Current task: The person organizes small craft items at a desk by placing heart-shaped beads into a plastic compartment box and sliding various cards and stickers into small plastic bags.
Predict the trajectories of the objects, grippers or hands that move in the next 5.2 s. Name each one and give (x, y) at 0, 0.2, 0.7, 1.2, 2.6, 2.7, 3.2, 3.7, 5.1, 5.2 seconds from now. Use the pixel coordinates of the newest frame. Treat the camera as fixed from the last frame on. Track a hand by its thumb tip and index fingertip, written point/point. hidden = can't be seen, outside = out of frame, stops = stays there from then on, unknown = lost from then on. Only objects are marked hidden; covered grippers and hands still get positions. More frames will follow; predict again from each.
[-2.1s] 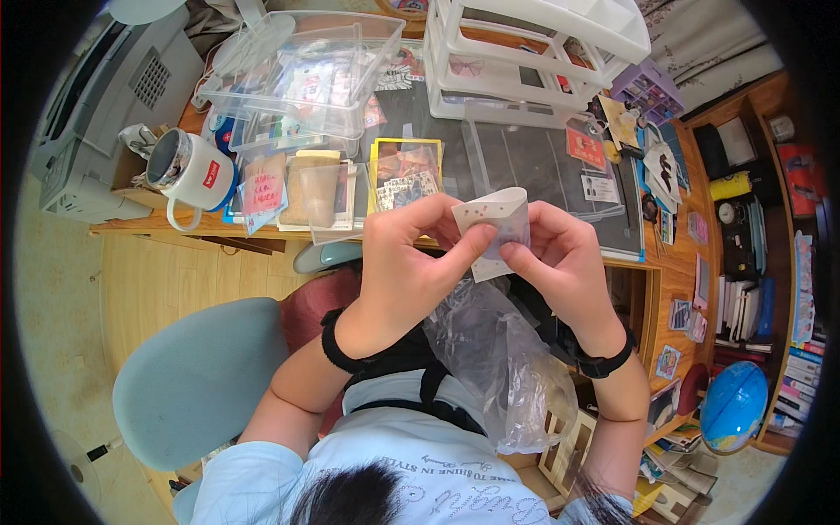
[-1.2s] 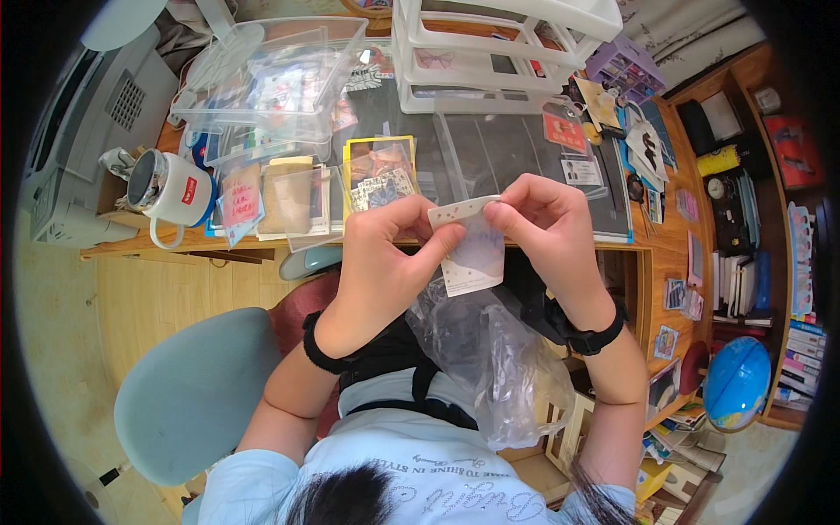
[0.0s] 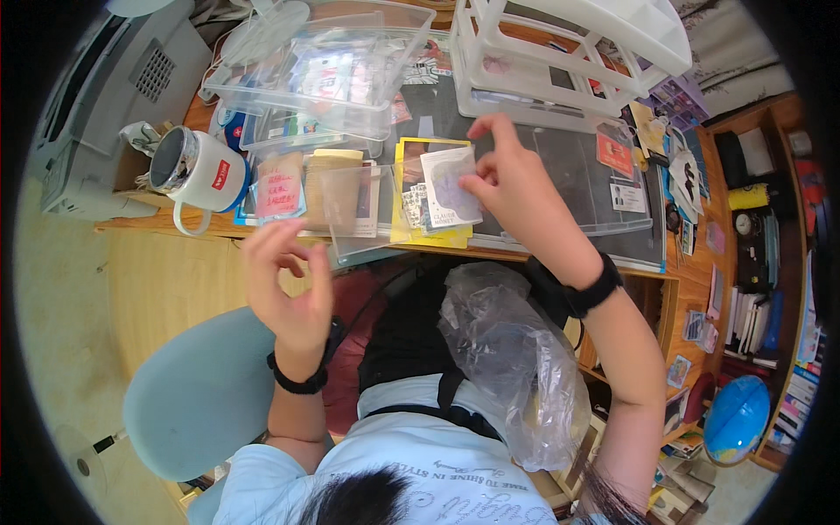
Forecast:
white card with purple picture: (450, 186) (432, 193) (432, 199) (435, 196) hidden hidden (452, 201) stops
pink handwritten note: (278, 189) (278, 189) (278, 189) (283, 184) (474, 246) (479, 249) (527, 296) (531, 258) (539, 281) (536, 280)
left hand: (325, 247)/(306, 223) (272, 238)/(251, 217) (274, 227)/(252, 224) (289, 220)/(285, 197) (433, 275)/(447, 281) (436, 277)/(450, 286) (463, 275)/(474, 248) (466, 272)/(477, 271) (501, 274)/(493, 221) (506, 284)/(504, 236)
right hand: (469, 178)/(480, 142) (444, 184)/(450, 156) (438, 194)/(450, 159) (433, 188)/(449, 155) (497, 212)/(486, 198) (504, 211)/(491, 199) (537, 269)/(555, 278) (612, 270)/(631, 225) (537, 291)/(547, 263) (536, 291)/(545, 265)

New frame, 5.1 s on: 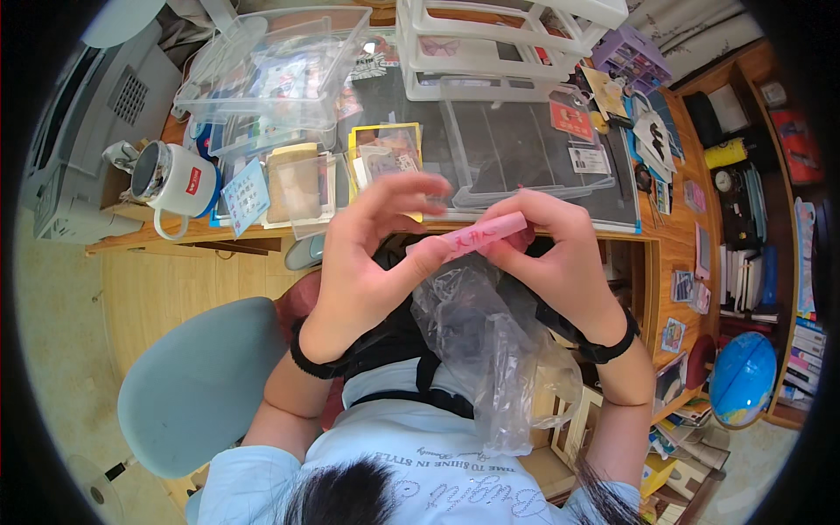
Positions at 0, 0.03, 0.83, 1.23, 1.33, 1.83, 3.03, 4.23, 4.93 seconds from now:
pink handwritten note: (479, 235) (477, 235) (469, 227) (470, 228) (469, 228) (464, 237) (383, 172) hidden hidden
blue handwritten note: (245, 196) (245, 196) (245, 196) (245, 196) (245, 196) (245, 196) (245, 196) (369, 171) (372, 158)
left hand: (437, 232)/(423, 182) (445, 241)/(437, 196) (452, 235)/(455, 209) (448, 239)/(455, 214) (447, 240)/(455, 216) (442, 255)/(444, 217) (420, 246)/(397, 200) (375, 216)/(381, 184) (410, 220)/(393, 182)
right hand: (485, 249)/(491, 219) (485, 250)/(489, 222) (491, 227)/(485, 227) (489, 230)/(487, 229) (488, 230)/(486, 228) (479, 230)/(494, 209) (413, 158)/(398, 133) (427, 193)/(412, 178) (424, 207)/(403, 181)

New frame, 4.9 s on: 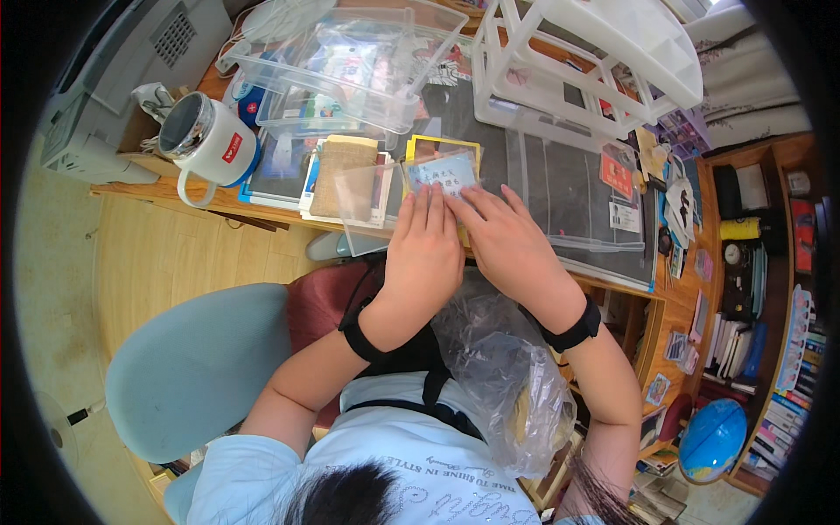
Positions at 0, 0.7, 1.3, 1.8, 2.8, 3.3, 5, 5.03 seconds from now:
blue handwritten note: (442, 176) (432, 172) (441, 188) (443, 170) hidden hidden (477, 226) (481, 227)
small clear plastic sleeve: (442, 171) (433, 168) (439, 181) hidden hidden hidden (470, 246) (472, 246)
stack of cards with yellow border: (442, 148) (442, 148) (442, 148) (447, 156) (437, 213) (432, 208) (469, 229) (469, 229)
left hand: (454, 240)/(445, 199) (463, 246)/(450, 198) (439, 228)/(433, 203) (427, 201)/(435, 183) (417, 191)/(431, 164) (404, 192)/(421, 173) (444, 232)/(449, 239) (448, 231)/(453, 237)
right hand: (474, 233)/(459, 202) (449, 203)/(446, 178) (465, 183)/(456, 173) (470, 194)/(463, 192) (446, 181)/(446, 170) (456, 176)/(452, 172) (488, 280)/(490, 240) (488, 276)/(489, 242)

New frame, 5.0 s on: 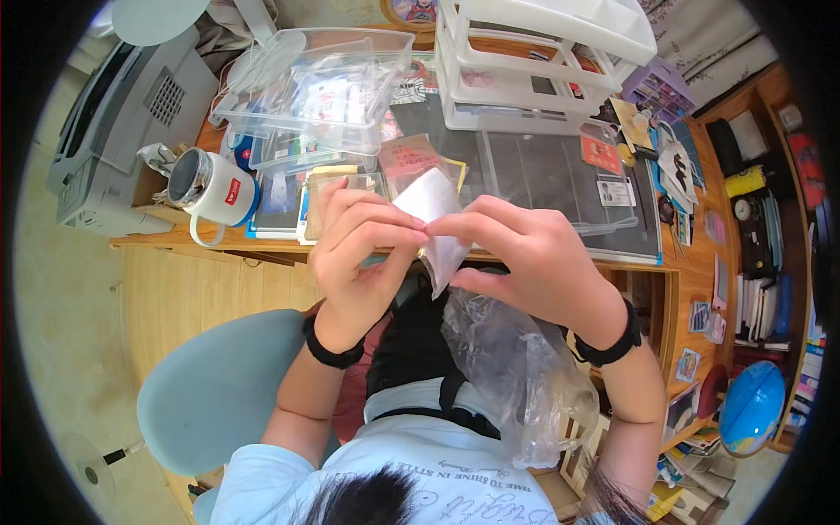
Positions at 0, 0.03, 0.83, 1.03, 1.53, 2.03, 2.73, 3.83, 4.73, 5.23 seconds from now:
blue handwritten note: (437, 223) (442, 223) (474, 289) (476, 292) (483, 310) (503, 277) (508, 270) (516, 317) (541, 285) (511, 320)
small clear plastic sleeve: (438, 243) (441, 243) (494, 301) (495, 302) (491, 298) (516, 262) (518, 258) (517, 315) (546, 267) (518, 312)
left hand: (416, 235)/(417, 240) (420, 234)/(420, 237) (442, 300)/(454, 282) (441, 301)/(451, 285) (474, 298)/(474, 282) (458, 282)/(464, 277) (467, 288)/(463, 282) (505, 319)/(522, 271) (521, 340)/(538, 305) (509, 293)/(509, 285)
right hand: (463, 272)/(452, 234) (464, 269)/(453, 236) (500, 332)/(503, 310) (500, 336)/(508, 304) (510, 270)/(517, 262) (555, 220)/(550, 222) (563, 236)/(563, 221) (538, 342)/(544, 324) (537, 341)/(545, 321) (524, 312)/(540, 280)

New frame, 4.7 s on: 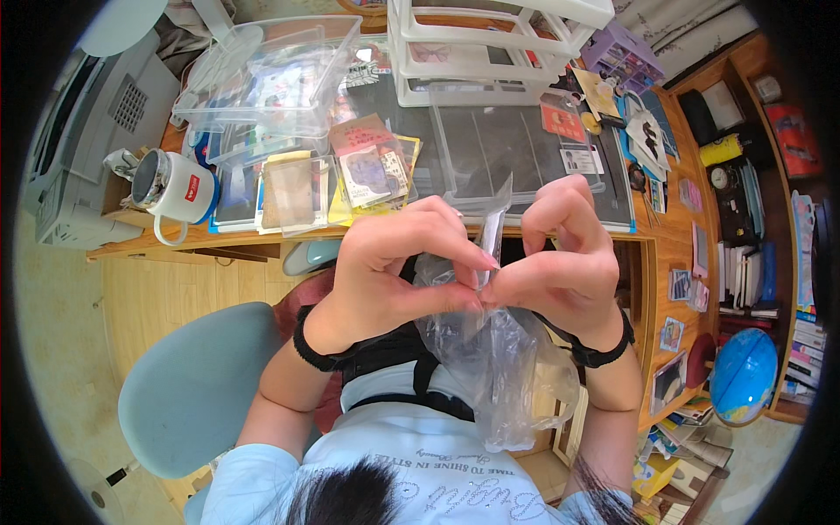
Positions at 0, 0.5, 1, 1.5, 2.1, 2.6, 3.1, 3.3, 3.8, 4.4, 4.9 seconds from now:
blue handwritten note: (490, 249) (463, 290) (476, 281) (486, 286) (477, 293) (488, 291) (487, 265) (474, 269) (438, 320) (453, 220) (492, 180)
small clear plastic sleeve: (493, 230) (469, 281) (475, 279) (483, 285) (458, 289) (468, 268) (476, 257) (466, 260) (431, 286) (434, 196) (184, 207)
left hand: (475, 311)/(486, 270) (459, 262)/(456, 253) (455, 273)/(466, 221) (449, 297)/(474, 210) (431, 297)/(469, 198) (454, 272)/(449, 141) (441, 259)/(453, 177) (436, 239)/(447, 215) (457, 265)/(445, 243) (396, 235)/(399, 228) (190, 223)/(186, 208)
right hand: (492, 311)/(496, 288) (477, 282)/(488, 245) (487, 275)/(487, 219) (491, 276)/(486, 223) (494, 278)/(490, 224) (500, 268)/(501, 207) (498, 252)/(500, 190) (493, 281)/(490, 233) (474, 280)/(481, 252) (497, 228)/(503, 218) (529, 188)/(535, 187)

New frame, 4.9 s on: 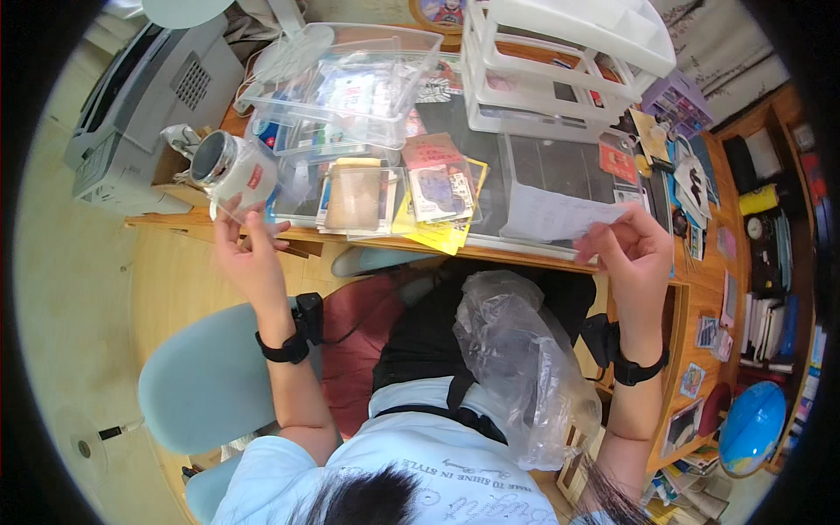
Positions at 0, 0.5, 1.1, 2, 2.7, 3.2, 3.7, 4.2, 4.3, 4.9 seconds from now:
pink handwritten note: (430, 152) (430, 152) (430, 152) (434, 133) (440, 133) (454, 101) (506, 151) (508, 196) (440, 166) hidden
blue handwritten note: (558, 215) (469, 163) (385, 188) (322, 187) (319, 189) (331, 195) (407, 200) (455, 206) (459, 212) (488, 160)
small clear plastic sleeve: (247, 194) (294, 192) stops
left hand: (249, 211)/(247, 195) (280, 232)/(272, 205) (331, 212)/(351, 220) (304, 208)/(318, 214) (303, 212)/(316, 215) (313, 215)/(323, 224) (376, 230)/(386, 238) (430, 224)/(432, 237) (432, 227)/(430, 242) (390, 217)/(375, 207)
right hand: (590, 226)/(595, 227) (486, 254)/(495, 185) (432, 277)/(424, 204) (432, 128)/(443, 147) (427, 133)/(458, 116) (477, 96)/(480, 96) (529, 157)/(525, 170) (509, 199)/(495, 207) (498, 201)/(494, 203) (507, 152)/(511, 157)

